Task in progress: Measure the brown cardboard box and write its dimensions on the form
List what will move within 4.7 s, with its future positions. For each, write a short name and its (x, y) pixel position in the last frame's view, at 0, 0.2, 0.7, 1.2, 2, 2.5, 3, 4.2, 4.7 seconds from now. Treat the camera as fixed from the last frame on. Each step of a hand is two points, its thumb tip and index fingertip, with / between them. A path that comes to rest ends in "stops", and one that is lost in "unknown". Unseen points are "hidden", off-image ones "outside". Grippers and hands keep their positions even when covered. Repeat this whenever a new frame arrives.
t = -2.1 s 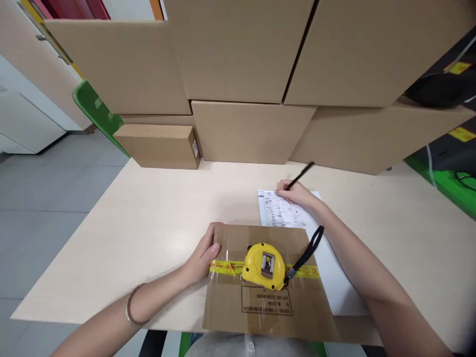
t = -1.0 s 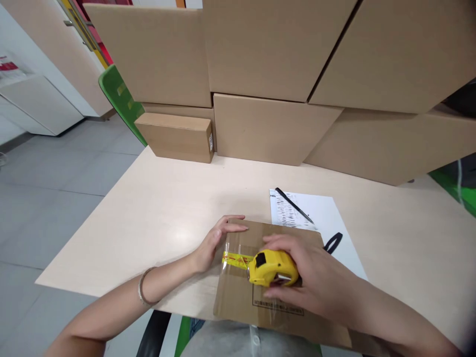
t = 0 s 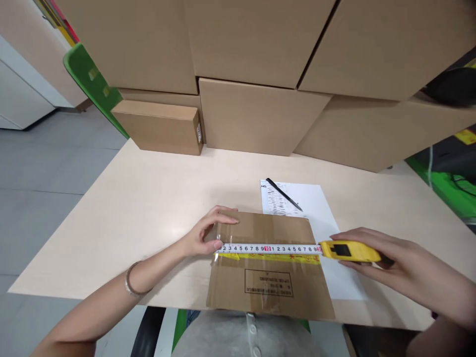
brown cardboard box with yellow tape and SF logo: (269, 264) (268, 262) (267, 263) (268, 262) (268, 262) (268, 262) (265, 261) (269, 253) (277, 245)
yellow tape measure: (351, 252) (348, 251) (242, 244) (289, 314) (265, 193) (285, 264) (346, 223) (225, 228) (228, 229)
left hand: (222, 247)/(237, 223) (223, 247)/(237, 224) (213, 230)/(235, 223) (244, 281)/(260, 267) (258, 333)/(278, 310) (255, 333)/(265, 299) (222, 223)/(224, 209) (216, 285)/(196, 206) (220, 284)/(227, 232)
right hand: (347, 258)/(331, 242) (347, 261)/(330, 244) (250, 247)/(235, 237) (299, 308)/(277, 315) (273, 194)/(257, 199) (291, 260)/(278, 271) (335, 227)/(335, 225) (221, 246)/(217, 224) unknown

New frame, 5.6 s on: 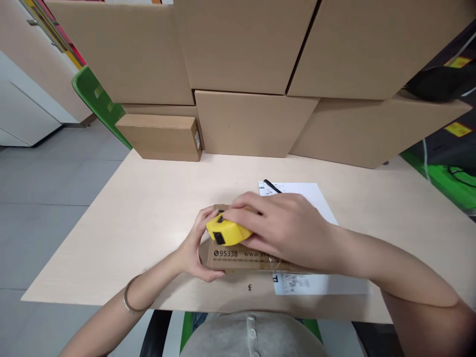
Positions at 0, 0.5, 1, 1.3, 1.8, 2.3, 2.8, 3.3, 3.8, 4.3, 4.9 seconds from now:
brown cardboard box with yellow tape and SF logo: (268, 243) (256, 256) (252, 245) (257, 242) stops
yellow tape measure: (231, 230) (264, 247) (264, 234) stops
black pen: (272, 186) (272, 186) (278, 189) (291, 173) (316, 183) (312, 184) stops
left hand: (220, 278)/(213, 213) (211, 221)/(214, 210) (216, 213)/(218, 210) (219, 210)/(222, 208) stops
right hand: (237, 230)/(230, 218) (257, 240)/(255, 231) (282, 188)/(290, 196) (282, 186)/(282, 185) (283, 181)/(281, 179) (280, 186)/(278, 183) (279, 189)/(278, 186) stops

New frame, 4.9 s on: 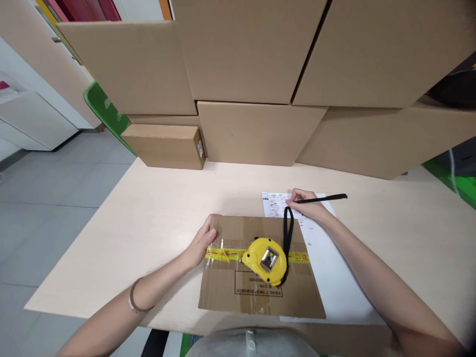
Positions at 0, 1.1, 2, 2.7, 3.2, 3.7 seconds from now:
yellow tape measure: (266, 260) (265, 263) (214, 245) (338, 252) (216, 250) (294, 351)
black pen: (320, 199) (297, 202) stops
left hand: (216, 228)/(226, 222) (215, 230)/(228, 229) (193, 226)/(224, 223) (214, 239)/(227, 229) (196, 226)/(226, 220) outside/(269, 283)
right hand: (284, 201)/(283, 197) (253, 291)/(251, 239) (216, 257)/(199, 237) (332, 262)/(315, 240) (218, 247)/(197, 248) (295, 335)/(285, 349)

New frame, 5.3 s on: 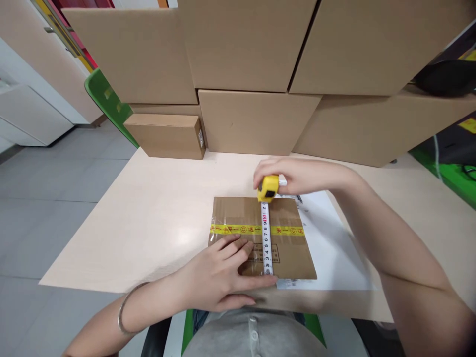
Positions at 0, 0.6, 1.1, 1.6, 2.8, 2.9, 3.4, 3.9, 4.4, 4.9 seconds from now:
brown cardboard box with yellow tape and SF logo: (260, 237) (260, 237) (260, 232) (271, 230) (268, 230) (267, 231) (261, 237) stops
yellow tape measure: (269, 187) (343, 213) (358, 234) (281, 198) (238, 223) (235, 225) (265, 239) stops
black pen: (299, 198) (299, 198) (299, 198) (299, 198) (299, 198) (299, 198) (299, 198) (299, 198) (298, 177) (325, 180)
left hand: (255, 300)/(276, 277) (206, 228)/(202, 201) (203, 217)/(205, 189) (218, 261)/(216, 209) (219, 263)/(207, 203) (218, 264)/(201, 198) (217, 212)/(223, 201) (216, 211)/(223, 196) (216, 210)/(226, 199) (217, 211)/(226, 201)
right hand: (276, 189)/(256, 194) (327, 227)/(324, 220) (355, 233)/(357, 254) (276, 217)/(271, 182) unknown

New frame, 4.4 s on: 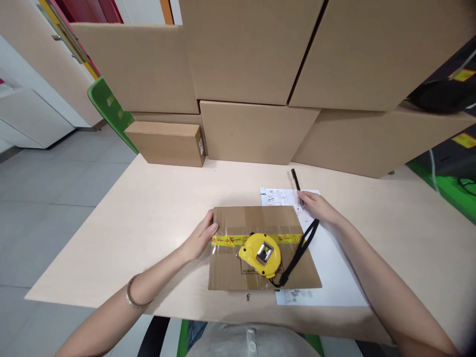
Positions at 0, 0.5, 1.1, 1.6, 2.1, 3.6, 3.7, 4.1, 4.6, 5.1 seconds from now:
yellow tape measure: (262, 254) (262, 254) (262, 254) (262, 254) (262, 254) (223, 249) (208, 248) (251, 240) (331, 235) (234, 249)
black pen: (297, 187) (325, 192) (323, 194) (322, 193) (320, 193) (282, 199) stops
left hand: (215, 222)/(226, 210) (216, 223)/(226, 212) (216, 223)/(226, 212) (216, 223)/(227, 211) (216, 223)/(227, 211) (198, 218)/(225, 213) (194, 217)/(222, 208) (216, 241)/(227, 224) (216, 244)/(228, 225) (206, 226)/(226, 222)
right hand: (291, 200)/(292, 197) (292, 197)/(291, 195) (289, 198)/(288, 194) (289, 199)/(288, 195) (288, 199)/(288, 197) (222, 264)/(207, 236) (214, 257)/(194, 240) (251, 248)/(231, 230) (331, 245)/(321, 228) (234, 258)/(220, 240)

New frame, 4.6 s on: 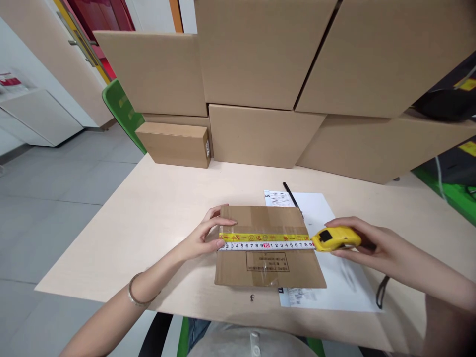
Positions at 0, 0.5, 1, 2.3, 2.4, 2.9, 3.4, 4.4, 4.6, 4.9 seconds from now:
brown cardboard box with yellow tape and SF logo: (268, 246) (268, 245) (268, 245) (271, 237) (271, 236) (270, 239) (272, 237) (257, 247) stops
yellow tape measure: (337, 238) (241, 247) hidden (330, 219) (314, 220) (237, 220) (367, 233) (301, 213) (295, 213) (272, 204)
left hand: (222, 242)/(234, 224) (213, 225)/(232, 222) (223, 225)/(227, 207) (222, 268)/(222, 221) (222, 268)/(213, 211) (221, 269)/(210, 216) (223, 267)/(225, 225) (217, 216)/(224, 206) unknown
right hand: (338, 248)/(327, 231) (241, 256)/(228, 238) unknown

